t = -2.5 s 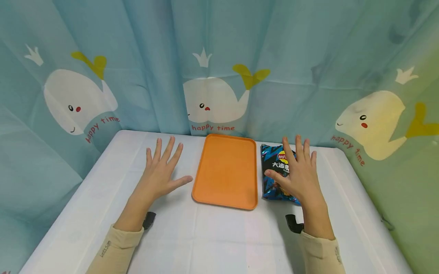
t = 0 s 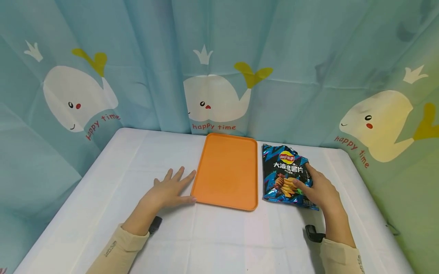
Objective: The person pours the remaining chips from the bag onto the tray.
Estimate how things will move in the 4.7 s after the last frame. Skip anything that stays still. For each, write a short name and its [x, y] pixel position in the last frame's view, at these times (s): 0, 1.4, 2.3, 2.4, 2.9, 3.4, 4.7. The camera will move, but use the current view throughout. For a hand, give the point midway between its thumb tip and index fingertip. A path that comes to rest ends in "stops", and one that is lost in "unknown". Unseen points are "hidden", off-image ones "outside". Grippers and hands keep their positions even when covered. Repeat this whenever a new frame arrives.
blue Lay's chip bag: [287, 176] [286, 176] [285, 170] [284, 168] [279, 165] [272, 164] [253, 165]
right hand: [300, 172] [312, 170] [311, 160] [311, 158] [304, 157] [295, 155] [262, 149]

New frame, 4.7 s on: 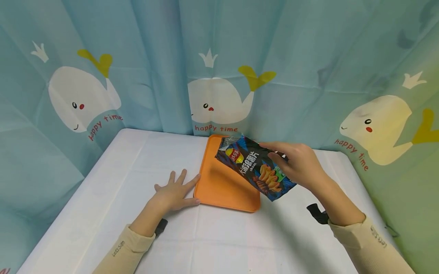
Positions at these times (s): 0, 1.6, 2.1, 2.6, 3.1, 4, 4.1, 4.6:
blue Lay's chip bag: [256, 167] [262, 171] stops
right hand: [265, 151] [254, 151] [256, 151] [257, 150] stops

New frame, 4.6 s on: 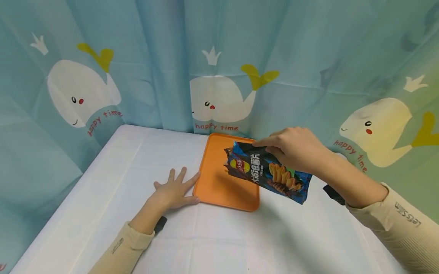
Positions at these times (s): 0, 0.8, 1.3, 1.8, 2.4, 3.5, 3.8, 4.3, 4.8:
blue Lay's chip bag: [267, 171] [273, 172] stops
right hand: [262, 149] [264, 147] [265, 146] [265, 148] [266, 148] [267, 144] stops

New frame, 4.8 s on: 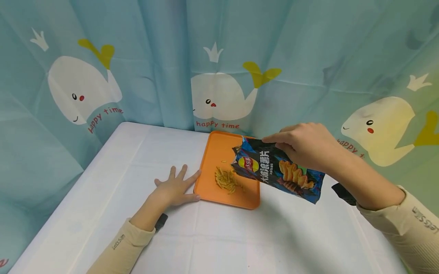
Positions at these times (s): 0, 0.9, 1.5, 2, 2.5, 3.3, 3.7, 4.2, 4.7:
blue Lay's chip bag: [277, 169] [279, 166] [281, 166] [284, 168] [281, 166] [279, 163] [279, 162] [277, 158] [274, 161]
right hand: [270, 142] [274, 140] [275, 139] [274, 139] [267, 140] [263, 137] [264, 137] [264, 135] [264, 139]

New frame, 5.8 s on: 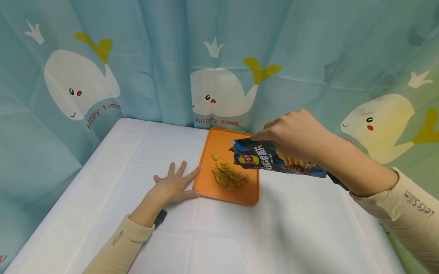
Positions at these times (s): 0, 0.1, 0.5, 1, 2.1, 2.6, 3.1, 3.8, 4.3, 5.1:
blue Lay's chip bag: [278, 159] [279, 161] [276, 163] [276, 158] [273, 159] [278, 167] [295, 165] [286, 173] [286, 173] [287, 170]
right hand: [266, 138] [265, 138] [265, 137] [262, 137] [264, 136] [306, 148] [325, 166] [308, 169] [298, 171] [278, 181]

